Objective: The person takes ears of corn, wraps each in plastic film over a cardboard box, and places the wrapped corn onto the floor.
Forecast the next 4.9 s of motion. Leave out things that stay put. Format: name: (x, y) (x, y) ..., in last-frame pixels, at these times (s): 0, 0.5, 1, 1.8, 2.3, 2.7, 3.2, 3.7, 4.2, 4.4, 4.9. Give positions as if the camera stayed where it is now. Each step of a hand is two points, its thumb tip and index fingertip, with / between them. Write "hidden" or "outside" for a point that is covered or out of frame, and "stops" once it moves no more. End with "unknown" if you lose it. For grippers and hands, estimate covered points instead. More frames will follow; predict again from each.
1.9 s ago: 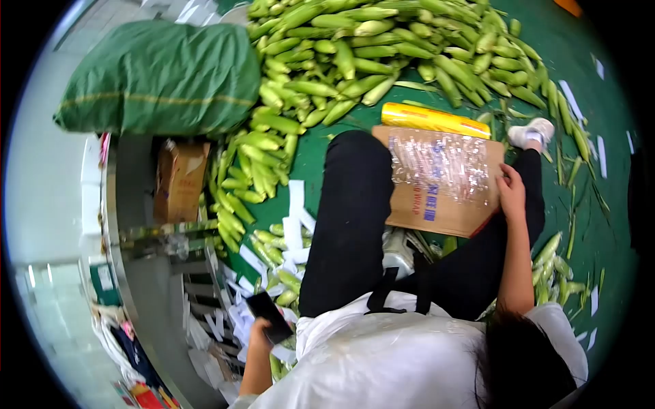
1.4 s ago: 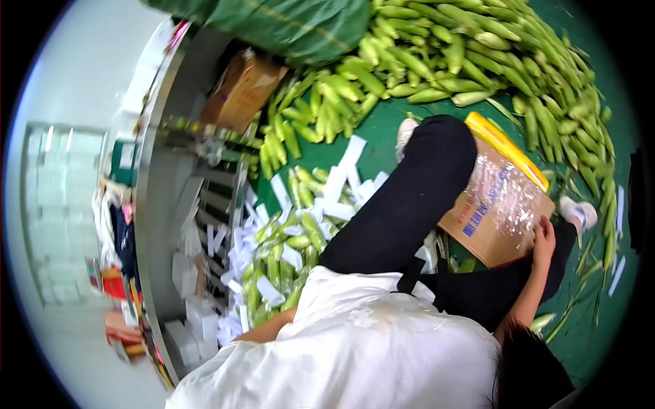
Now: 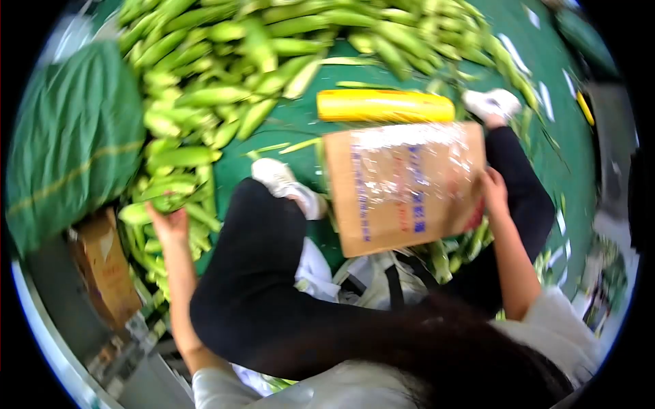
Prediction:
green ear of corn: (169, 194) (445, 161) (427, 171) (419, 204) (421, 147) (419, 197) (464, 261) (474, 285) hidden hidden hidden
green ear of corn: hidden hidden hidden hidden hidden hidden hidden hidden (212, 98) (215, 100) (446, 130)
left hand: (147, 198)/(158, 189) (425, 180)/(425, 152) (408, 172)/(409, 157) (386, 203)/(389, 198) (389, 66)/(384, 57) (440, 152)/(437, 131) (425, 251)/(443, 232) (444, 289)/(461, 266) (235, 112)/(236, 117) (216, 84)/(226, 99) (409, 149)/(419, 116)
right hand: (483, 172)/(485, 167) (465, 192)/(471, 195) (425, 167)/(432, 161) (430, 215)/(417, 198) (411, 167)/(417, 136) (416, 213)/(400, 189) (466, 271)/(448, 262) (486, 304)/(491, 275) (537, 273)/(547, 269) (557, 256)/(565, 251) (459, 168)/(466, 165)

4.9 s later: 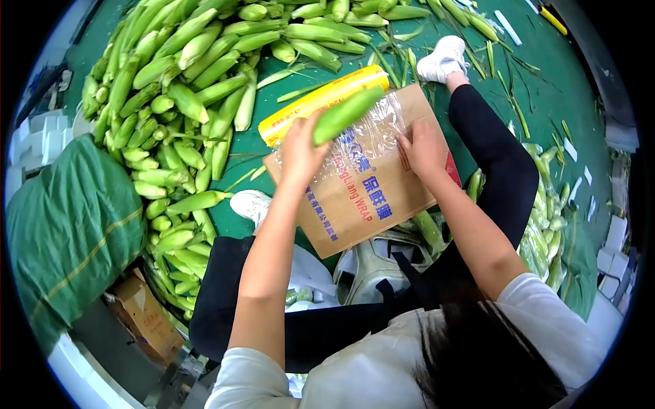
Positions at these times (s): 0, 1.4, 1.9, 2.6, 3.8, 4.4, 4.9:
green ear of corn: (345, 115) (336, 170) (337, 150) (433, 272) hidden hidden hidden
green ear of corn: (226, 113) (226, 113) (226, 113) (226, 113) (228, 109) (330, 131) (335, 160)
left hand: (328, 145)/(322, 111) (323, 156)/(321, 134) (315, 102)/(313, 90) (390, 224)/(399, 201) (230, 128)/(210, 119) (314, 161)/(300, 127) (334, 206)/(326, 186)
right hand: (404, 138)/(414, 132) (346, 150)/(344, 123) (343, 166)/(334, 143) (437, 279)/(415, 267) (555, 223)/(564, 221) (414, 160)/(420, 167) (356, 173)/(342, 138)

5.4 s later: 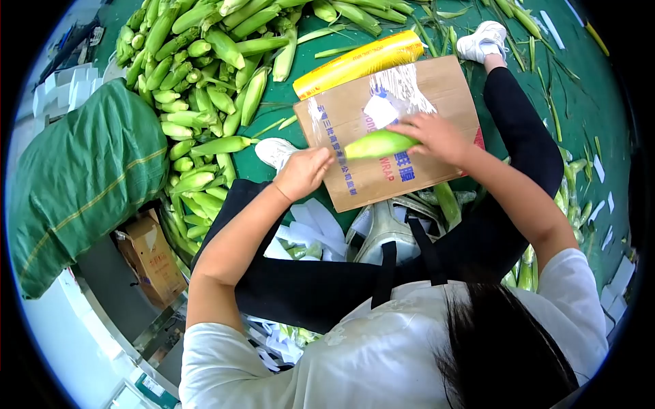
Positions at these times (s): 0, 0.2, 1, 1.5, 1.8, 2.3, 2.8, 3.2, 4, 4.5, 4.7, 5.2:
green ear of corn: (384, 143) (385, 147) (375, 133) (415, 233) (487, 240) (483, 261) hidden hidden hidden hidden hidden hidden
green ear of corn: (254, 96) (254, 96) (254, 96) (254, 96) (254, 96) (254, 96) (254, 96) (263, 91) (379, 106) (369, 128) (376, 161) (355, 109)
left hand: (330, 161)/(326, 159) (353, 146)/(354, 143) (389, 82)/(391, 70) (407, 118)/(409, 92) (413, 155)/(419, 127) (433, 239)/(447, 220) (247, 109)/(240, 105) (272, 106)/(254, 106) (370, 125)/(373, 97) (344, 163)/(341, 160) (348, 163)/(346, 160) (264, 40)/(254, 31)
right hand: (412, 152)/(388, 128) (397, 158)/(383, 131) (377, 154)/(370, 134) (411, 264)/(404, 240) (470, 232)/(447, 250) (468, 272)/(454, 244) (566, 237)/(579, 235) (502, 110)/(506, 98) (397, 89)/(397, 80) (398, 132)/(368, 113) (400, 168)/(376, 147) (353, 87)/(352, 63)

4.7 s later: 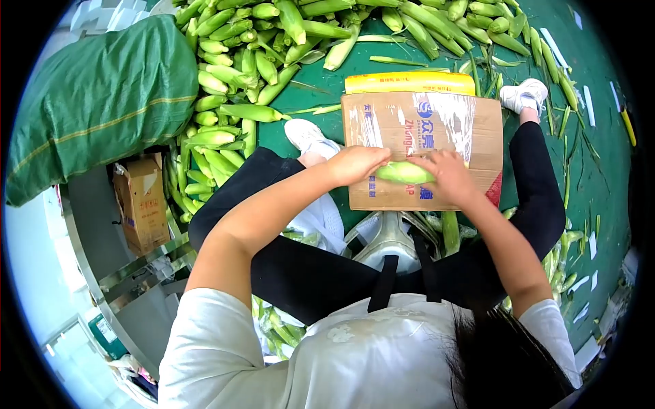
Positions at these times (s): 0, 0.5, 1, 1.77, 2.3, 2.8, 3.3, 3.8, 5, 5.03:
green ear of corn: (407, 172) (403, 118) (412, 159) (478, 286) hidden hidden hidden hidden hidden hidden
green ear of corn: (251, 112) (251, 112) (251, 112) (251, 112) (251, 112) (260, 109) (428, 112) (405, 101) (415, 81) (415, 82)
left hand: (382, 165)/(381, 161) (343, 25)/(335, 14) (443, 117)/(449, 103) (452, 237)/(476, 235) (360, 119)/(364, 113) (263, 96)/(273, 108) (397, 123)/(417, 95) (380, 151)/(374, 120) (394, 54)/(389, 32) (392, 53)/(387, 34)
right hand: (426, 185)/(411, 159) (408, 98)/(414, 76) (421, 179)/(411, 157) (478, 270)/(452, 271) (564, 277)/(573, 276) (588, 212)/(594, 204) (478, 137)/(474, 141) (429, 127)/(424, 92) (402, 96)/(405, 70) (402, 98)/(406, 71)

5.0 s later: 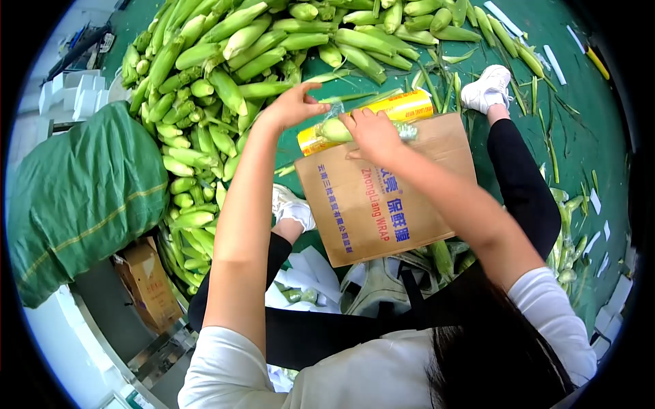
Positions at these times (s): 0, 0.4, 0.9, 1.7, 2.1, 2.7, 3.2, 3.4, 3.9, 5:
printed cardboard box: (387, 189) (387, 189) (387, 189) (387, 189) (387, 189) (366, 192) (386, 192) stops
green ear of corn: (360, 130) (371, 183) (390, 296) (363, 371) (250, 358) hidden hidden hidden hidden hidden
green ear of corn: hidden hidden hidden hidden hidden (208, 234) (304, 143) (375, 141) (367, 153) (367, 139)
left hand: (327, 108)/(319, 85) (360, 123)/(360, 109) (400, 176)/(410, 152) (348, 377)/(346, 371) (282, 374)/(277, 371) (214, 229)/(216, 236) (286, 184)/(275, 147) (353, 167)/(350, 133) (351, 198)/(348, 178) (334, 103)/(332, 93)
right hand: (351, 152)/(348, 121) (379, 204)/(371, 175) (384, 317)/(381, 300) (403, 356)/(368, 354) (302, 232)/(295, 203) (406, 185)/(406, 161) (436, 150)/(449, 157) (437, 158)/(436, 162) (392, 170)/(370, 136) (364, 157)/(361, 132)

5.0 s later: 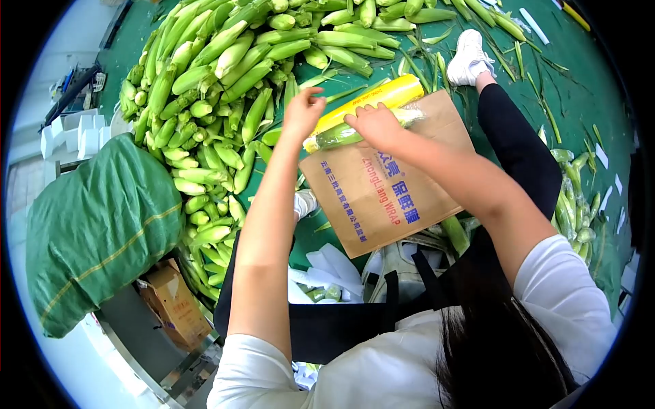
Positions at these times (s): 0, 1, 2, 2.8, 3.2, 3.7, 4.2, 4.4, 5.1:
green ear of corn: (360, 129) (422, 289) hidden hidden hidden hidden hidden hidden hidden
green ear of corn: hidden hidden (297, 127) (395, 155) (389, 154) (364, 160) (385, 197) (371, 173) (386, 187)
left hand: (324, 101)/(321, 92) (373, 278)/(385, 263) (202, 317)/(197, 313) (374, 175)/(374, 145) (371, 175)/(373, 145) (350, 205)/(341, 194) (358, 197)/(357, 191) (359, 147)/(359, 136) (395, 144)/(395, 123)
right hand: (361, 146)/(354, 124) (392, 281)/(390, 288) (326, 128)/(305, 111) (439, 119)/(433, 120) (426, 141)/(432, 140) (379, 171)/(356, 148) (399, 204)/(377, 186) (364, 156)/(363, 126) (394, 210)/(379, 189)

